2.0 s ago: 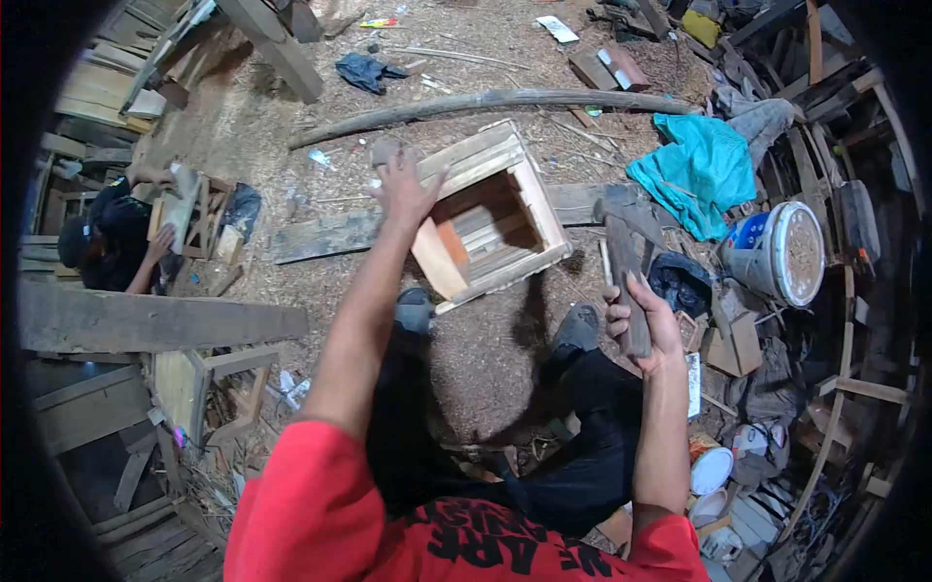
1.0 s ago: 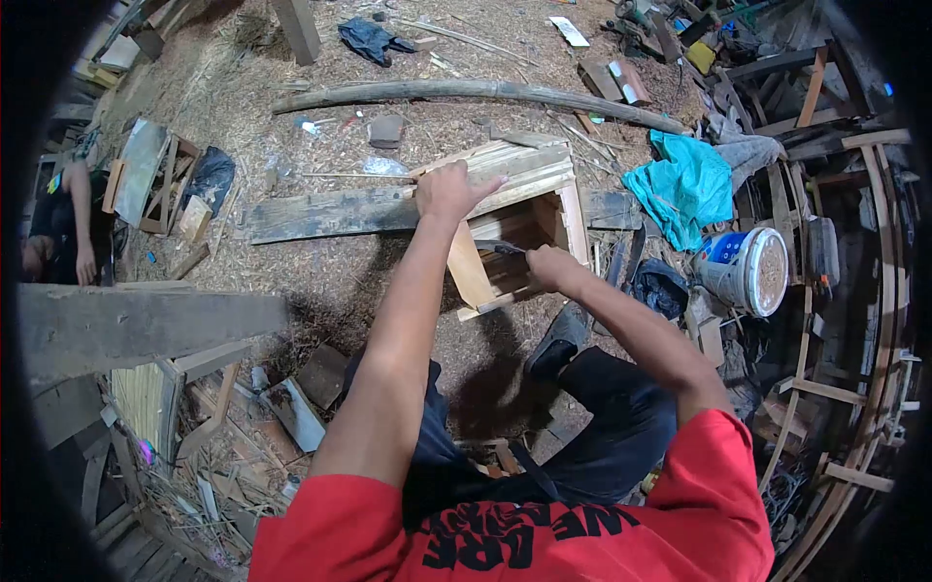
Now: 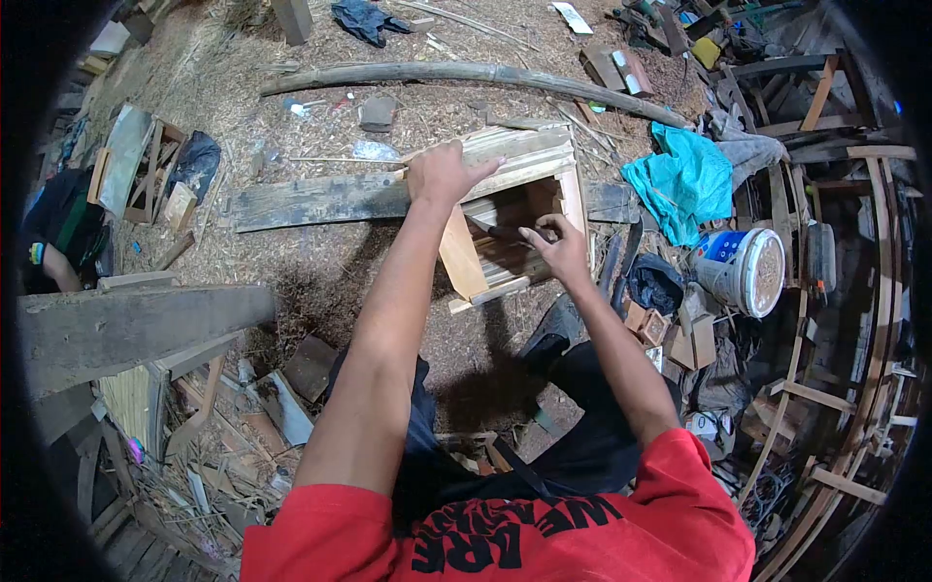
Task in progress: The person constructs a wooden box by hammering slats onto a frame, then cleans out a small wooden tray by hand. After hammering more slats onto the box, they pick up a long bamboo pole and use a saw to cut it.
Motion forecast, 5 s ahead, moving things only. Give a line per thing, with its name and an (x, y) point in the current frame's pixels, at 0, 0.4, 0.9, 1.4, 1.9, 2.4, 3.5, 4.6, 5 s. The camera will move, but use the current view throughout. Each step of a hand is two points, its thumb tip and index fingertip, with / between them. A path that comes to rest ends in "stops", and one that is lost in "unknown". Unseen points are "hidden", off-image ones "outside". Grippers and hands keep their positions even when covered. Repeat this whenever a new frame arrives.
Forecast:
right hand: (524, 231)/(538, 223) (522, 225)/(526, 218) (518, 241)/(523, 236) (513, 226)/(518, 224) (517, 237)/(519, 232) (523, 231)/(523, 224) (516, 220)/(521, 219) (528, 254)/(530, 249) (533, 242)/(538, 241)

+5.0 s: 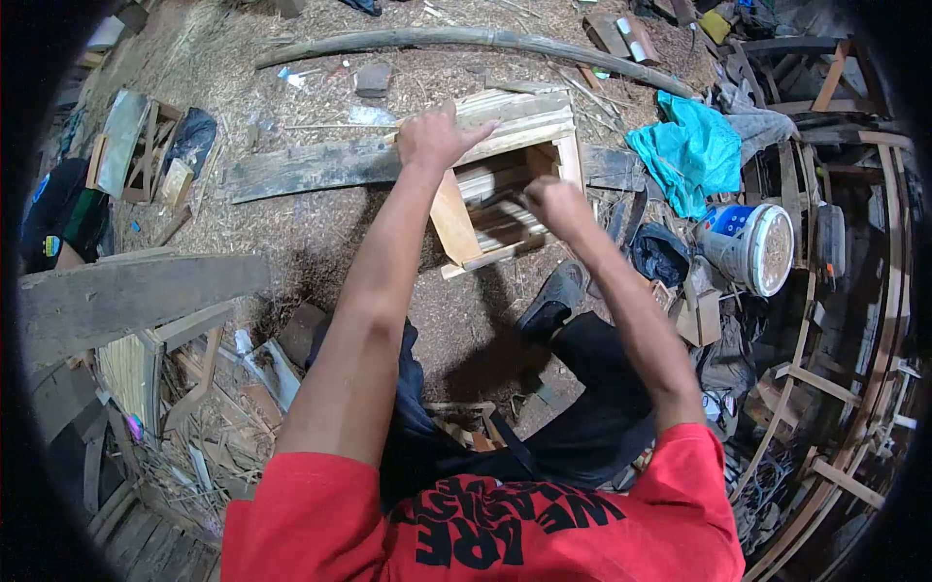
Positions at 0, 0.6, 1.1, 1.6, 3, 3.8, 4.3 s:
slatted wooden box: (498, 179) (497, 180) (498, 179) (499, 175) (570, 233) (546, 267) (534, 266)
hatchet: (507, 195) (498, 196) (499, 185) (567, 231) (684, 275) (638, 255) (598, 243)
left hand: (498, 128)/(444, 122) (498, 131)/(447, 122) (500, 134)/(448, 123) (501, 126)/(450, 113) (605, 207)/(592, 160) (556, 332)/(555, 274) (537, 330)/(534, 269)
right hand: (528, 200)/(533, 200) (518, 193)/(521, 192) (509, 189)/(513, 182) (623, 245)/(623, 234) (723, 262)/(716, 270) (671, 297)/(665, 290) (583, 293)/(596, 288)

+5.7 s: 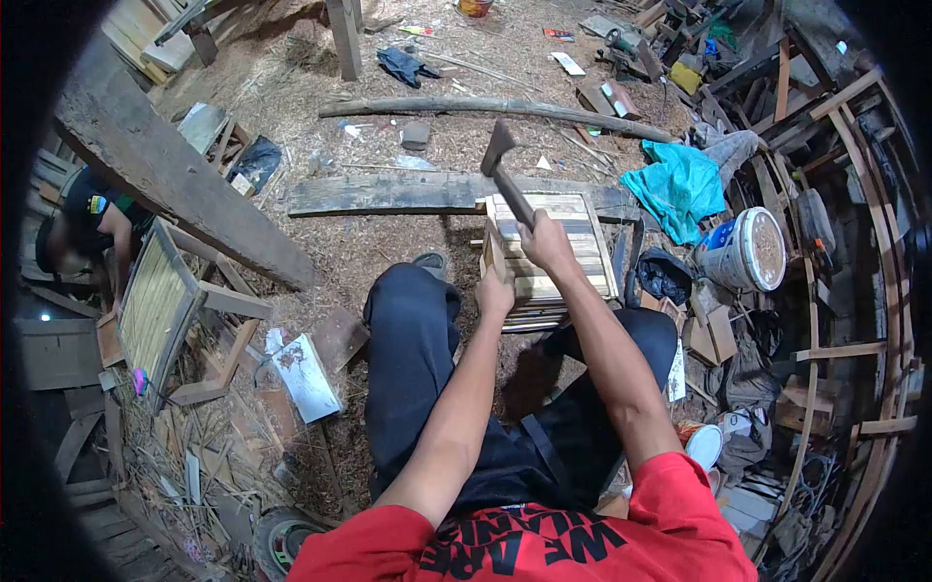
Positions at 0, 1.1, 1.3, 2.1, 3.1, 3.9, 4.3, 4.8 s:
slatted wooden box: (546, 262) (542, 258) (545, 256) (552, 260) (556, 258) (529, 242) (522, 246) (545, 207)
hatchet: (508, 178) (574, 177) (603, 189) (647, 268) (689, 270) (696, 269) (685, 262) (684, 260)
left hand: (510, 274)/(497, 267) (512, 274)/(499, 269) (512, 273)/(499, 268) (516, 263)/(494, 240) (592, 307)/(610, 290) (545, 208)/(535, 182) (527, 232)/(523, 190) (524, 157)/(489, 161)
right hand: (521, 225)/(538, 221) (581, 229)/(594, 230) (596, 239)/(611, 236) (652, 248)/(652, 252) (697, 261)/(693, 262) (706, 259)/(703, 262) (695, 249)/(693, 252) (693, 239)/(690, 243)

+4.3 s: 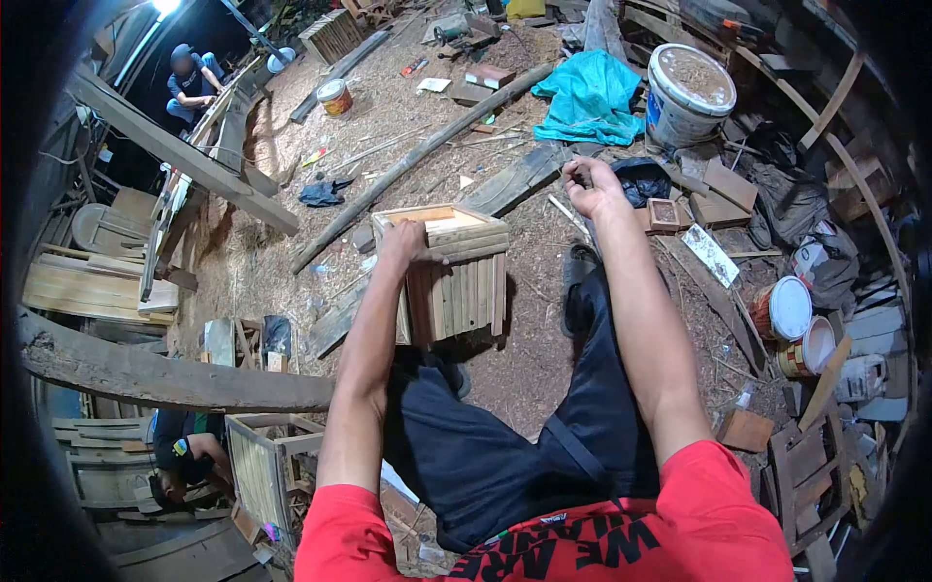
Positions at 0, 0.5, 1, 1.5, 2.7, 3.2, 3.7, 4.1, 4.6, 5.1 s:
slatted wooden box: (449, 274) (448, 229) (446, 242) (443, 247) (424, 250) (430, 245) (450, 250) (460, 246) (455, 288) (469, 289)
hatchet: (578, 173) (572, 173) (552, 183) (500, 184) (443, 240) (465, 217) (506, 222) (519, 235) (521, 235) (517, 229)
left hand: (441, 262)/(417, 234) (396, 213)/(385, 232) (385, 222)/(378, 229) (388, 223)/(380, 223) (381, 256)/(384, 276) (393, 240)/(390, 265) (449, 220)/(424, 217) (450, 251)/(453, 260) (464, 194)/(455, 218) (440, 239)/(426, 231)
right hand: (575, 153)/(578, 157) (561, 149)/(564, 154) (540, 163)/(544, 166) (488, 170)/(490, 174) (448, 258)/(451, 261) (472, 235)/(475, 240) (508, 239)/(515, 241) (515, 256)/(521, 260) (518, 249)/(519, 254) (512, 244)/(513, 248)

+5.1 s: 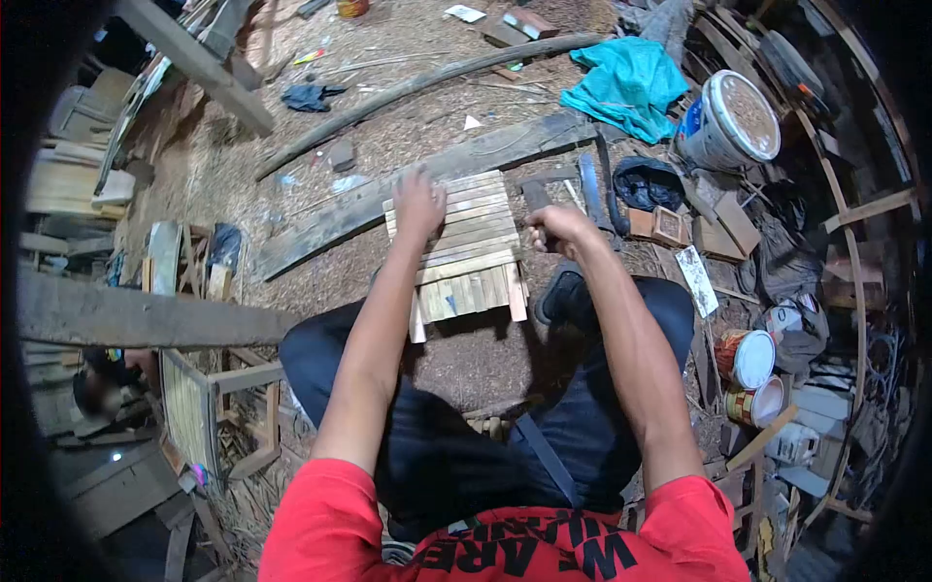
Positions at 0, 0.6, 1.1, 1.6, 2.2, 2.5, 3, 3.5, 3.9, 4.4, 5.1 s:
slatted wooden box: (457, 250) (462, 240) (459, 239) (458, 241) (453, 247) (452, 250) (453, 259) (454, 255) (443, 247) (383, 214) (375, 210)
hatchet: (537, 204) (540, 237) (537, 255) (537, 265) (548, 268) (539, 249) (511, 207) (490, 177) stops
left hand: (439, 186)/(424, 172) (402, 286)/(405, 286) (424, 296)/(400, 286) (424, 307)/(398, 293) (469, 277)/(442, 252) (467, 242)/(444, 216) (466, 240)/(442, 214) (403, 224)/(373, 231) (376, 229)/(380, 244) (334, 195)/(323, 199) (370, 196)/(332, 177)
right hand: (527, 219)/(527, 224) (528, 271)/(532, 270) (529, 295)/(529, 297) (532, 300)/(530, 303) (550, 272)/(550, 283) (548, 246)/(545, 265) (520, 225)/(522, 229) (489, 211)/(498, 212) (473, 202)/(484, 203) (404, 164)/(412, 170) (430, 160)/(442, 162)

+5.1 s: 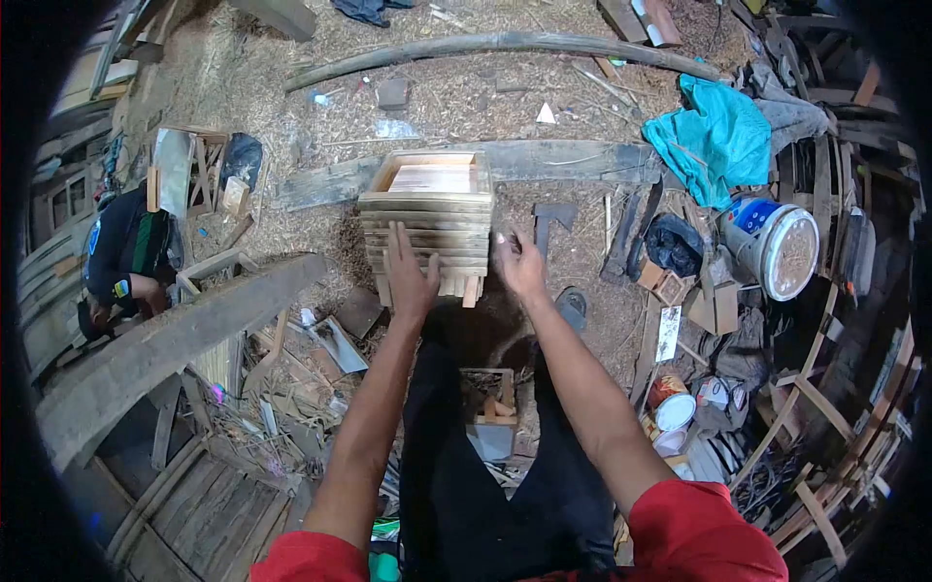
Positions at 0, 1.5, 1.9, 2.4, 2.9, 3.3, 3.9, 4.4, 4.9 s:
slatted wooden box: (427, 226) (424, 167) stops
long curved bamboo pole: (502, 41) (502, 41) (502, 41) (502, 41) (502, 41) (502, 41) (547, 44) (547, 59) (587, 41)
short bamboo strip: (606, 87) (606, 87) (606, 87) (612, 83) (605, 78) (610, 35) (586, 18) stops
left hand: (433, 255)/(397, 224) (586, 101)/(565, 87) (524, 47)/(508, 42) (569, 81)/(567, 60) (572, 70)/(570, 66) (566, 31)/(563, 28) (527, 39)/(517, 23) (515, 54)/(518, 30) (589, 35)/(584, 3)
right hand: (501, 239)/(510, 230) (630, 114)/(632, 106) (608, 54)/(612, 57) (620, 94)/(619, 87) (633, 89)/(633, 92) (646, 46)/(643, 53) (603, 44)/(606, 26) (606, 59)/(601, 36) (664, 39)/(649, 2)

